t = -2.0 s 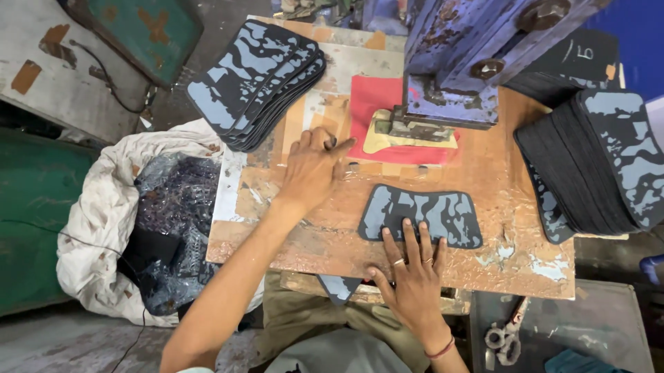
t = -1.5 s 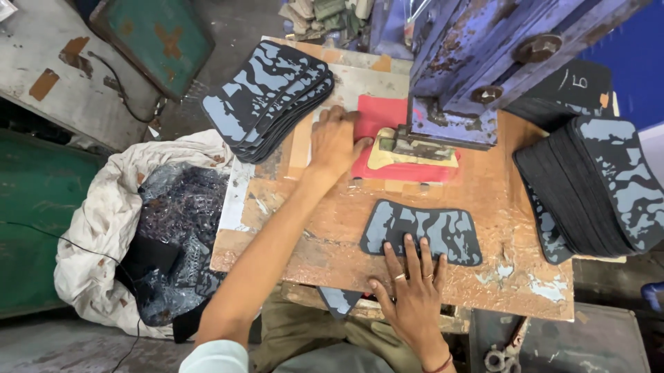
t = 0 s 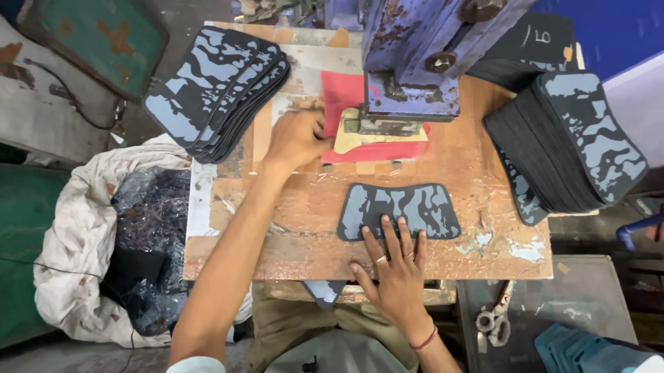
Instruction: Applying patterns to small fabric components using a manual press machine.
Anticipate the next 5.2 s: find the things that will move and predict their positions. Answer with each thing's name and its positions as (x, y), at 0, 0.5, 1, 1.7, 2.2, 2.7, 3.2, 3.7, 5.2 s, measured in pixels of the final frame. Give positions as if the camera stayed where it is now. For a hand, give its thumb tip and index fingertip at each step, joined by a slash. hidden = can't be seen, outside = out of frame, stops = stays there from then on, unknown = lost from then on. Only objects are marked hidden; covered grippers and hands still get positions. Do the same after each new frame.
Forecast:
brown packing tape roll: hidden hidden hidden hidden hidden outside outside (473, 62) hidden
camouflage fabric piece: (398, 211) (398, 211) (398, 211) (398, 211) (384, 213) (447, 234) stops
left hand: (333, 140)/(326, 128) (332, 138)/(319, 138) (327, 139)/(315, 91) (327, 173)/(327, 150) (322, 180)/(317, 162) (289, 214)/(279, 191) (290, 209)/(279, 189) (368, 243)/(275, 109) (124, 344)/(122, 325)
right hand: (354, 264)/(366, 229) (353, 266)/(365, 232) (363, 193)/(390, 147) (356, 196)/(368, 154) (395, 203)/(412, 165) (511, 223)/(522, 203) outside (472, 172)/(537, 115) unknown

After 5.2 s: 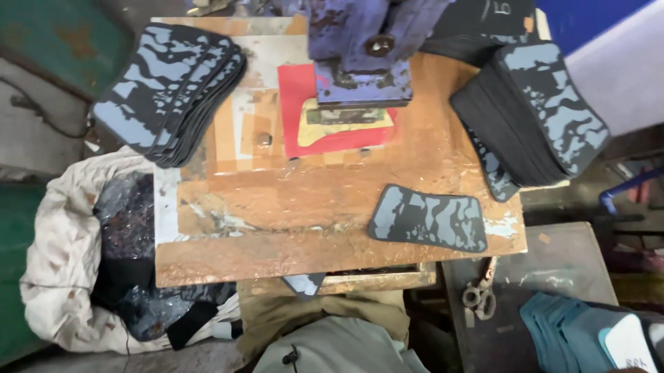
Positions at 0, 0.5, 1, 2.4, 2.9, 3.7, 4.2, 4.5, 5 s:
brown packing tape roll: hidden (489, 211) (501, 225) (501, 225) (501, 225) (501, 225) (499, 232) (495, 230) outside

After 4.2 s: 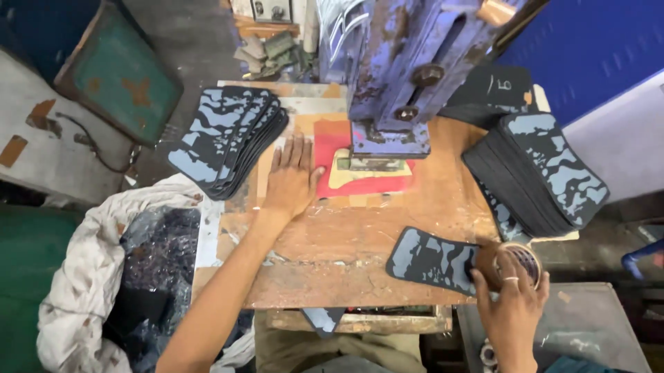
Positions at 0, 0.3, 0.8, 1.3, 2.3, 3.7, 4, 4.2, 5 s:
brown packing tape roll: (508, 267) (505, 267) outside hidden hidden hidden hidden hidden hidden
camouflage fabric piece: (436, 261) (436, 261) (436, 261) (436, 261) (349, 178) (352, 181) (352, 181) (357, 177) (267, 232)
camouflage fabric piece: (555, 168) (555, 168) (555, 168) (555, 168) (555, 168) (391, 240) (373, 239) (372, 236) (358, 180)
left hand: (320, 169)/(305, 141) (319, 176)/(310, 149) (347, 129)/(344, 103) (338, 146)/(332, 122) (292, 190)/(304, 177) (293, 231)/(283, 207) (296, 195)/(275, 171) (319, 169)/(306, 170) (240, 249)/(241, 247)
right hand: (478, 272)/(504, 255) (493, 266)/(508, 249) outside (466, 212)/(475, 201) (314, 228)/(323, 190) (389, 266)/(400, 238) (362, 257)/(372, 237) (346, 268)/(356, 241) (313, 228)/(322, 188)

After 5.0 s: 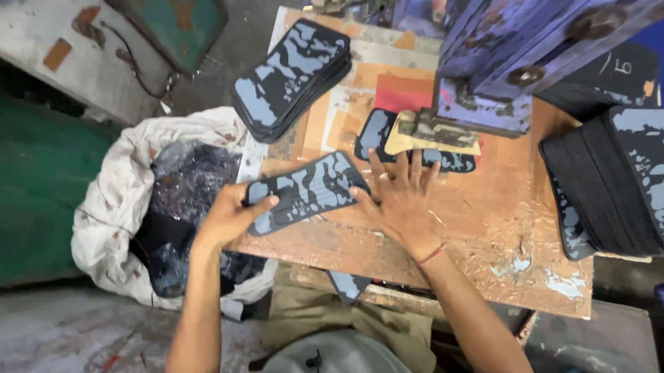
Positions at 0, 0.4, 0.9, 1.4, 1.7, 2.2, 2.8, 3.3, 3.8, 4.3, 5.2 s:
camouflage fabric piece: (306, 192) (299, 201) (255, 82) (286, 76) (286, 76) (286, 76) (286, 76) (286, 76) hidden hidden hidden
camouflage fabric piece: (415, 153) (407, 155) (407, 155) (407, 155) (421, 153) (299, 206) (299, 205) (276, 134) (286, 78) stops
camouflage fabric piece: (641, 166) (641, 166) (653, 159) (421, 224) (419, 216) (405, 151) (407, 157) (407, 157) (407, 157) (354, 177) (304, 210)
camouflage fabric piece: hidden hidden hidden (649, 173) (649, 173) (649, 173) (645, 160) (644, 154) (427, 216) (425, 223) (412, 153)
left hand: (275, 204)/(276, 201) (268, 207)/(266, 205) (228, 109)/(225, 107) (348, 159)/(333, 126) (375, 143)/(357, 146) (267, 211)/(266, 205) (269, 209)/(269, 204) (246, 153)/(244, 158) (335, 154)/(321, 123) (315, 178)/(307, 172) (272, 208)/(270, 202)
right hand: (355, 196)/(374, 156) (382, 256)/(394, 218) (608, 175)/outside (388, 252)/(410, 218) (363, 262)/(385, 219) (351, 193)/(369, 153) (383, 254)/(396, 219) (599, 182)/(655, 165) (406, 243)/(425, 216) (365, 275)/(388, 229) (381, 248)/(391, 211)

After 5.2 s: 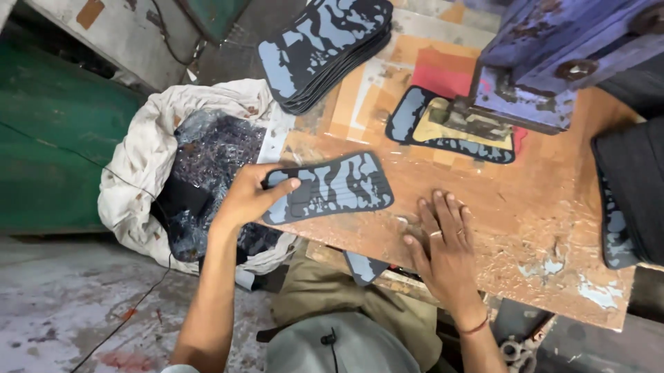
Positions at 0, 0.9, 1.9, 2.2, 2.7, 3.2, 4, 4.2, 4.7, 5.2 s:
camouflage fabric piece: (327, 189) (315, 45) (315, 45) (315, 45) (315, 45) hidden hidden hidden hidden hidden
camouflage fabric piece: (448, 138) (448, 138) (327, 189) (325, 189) (322, 183) (321, 43) stops
camouflage fabric piece: hidden (478, 219) (448, 138) (451, 134) (451, 134) (451, 134) (377, 153) (291, 195) (322, 189) (317, 193)
camouflage fabric piece: hidden outside outside outside outside (569, 208) (449, 214) (445, 211) (451, 139) (447, 141)
left hand: (295, 185)/(294, 178) (349, 118)/(347, 90) (298, 189)/(298, 184) (299, 191)/(297, 187) (293, 182)/(289, 171) (313, 69)/(293, 27) (336, 151)/(333, 137) (255, 194)/(257, 185) (292, 190)/(295, 190) (288, 192)/(289, 188)
right hand: (406, 237)/(421, 200) (453, 243)/(479, 216) (379, 179)/(404, 137) (394, 214)/(415, 174) (483, 238)/(516, 205) (537, 230)/(546, 208) (420, 253)/(428, 235) (377, 264)/(402, 219) (384, 179)/(406, 138) (394, 251)/(410, 218)

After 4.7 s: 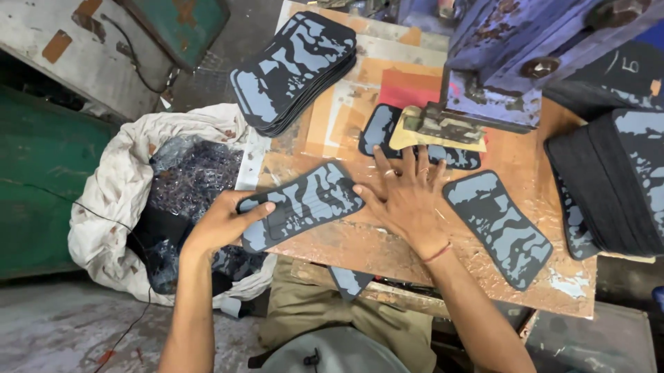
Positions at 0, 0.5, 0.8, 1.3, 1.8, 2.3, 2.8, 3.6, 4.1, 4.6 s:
camouflage fabric piece: (300, 205) (295, 209) (286, 156) (286, 66) (286, 66) (286, 66) (286, 66) hidden hidden hidden
camouflage fabric piece: (418, 149) (415, 151) (415, 151) (415, 151) (415, 158) (305, 205) (302, 201) (285, 57) stops
camouflage fabric piece: (498, 229) (498, 229) (498, 229) (429, 223) (425, 218) (414, 150) (414, 146) (414, 146) (420, 149) (301, 205)
camouflage fabric piece: (643, 171) (643, 171) (643, 171) (643, 171) (643, 171) (643, 171) (643, 171) (494, 221) (433, 206) (418, 149)
left hand: (270, 207)/(273, 207) (266, 210)/(267, 206) (253, 168)/(253, 166) (306, 114)/(289, 78) (367, 152)/(356, 145) (275, 205)/(273, 199) (272, 202)/(269, 201) (304, 110)/(285, 82) (373, 145)/(358, 143) (271, 202)/(270, 198)
right hand: (359, 191)/(377, 151) (374, 260)/(387, 227) (438, 241)/(454, 217) (411, 229)/(426, 217) (373, 263)/(397, 223) (358, 189)/(374, 149) (381, 247)/(395, 212) (450, 239)/(471, 211) (374, 251)/(394, 214) (358, 194)/(377, 150)

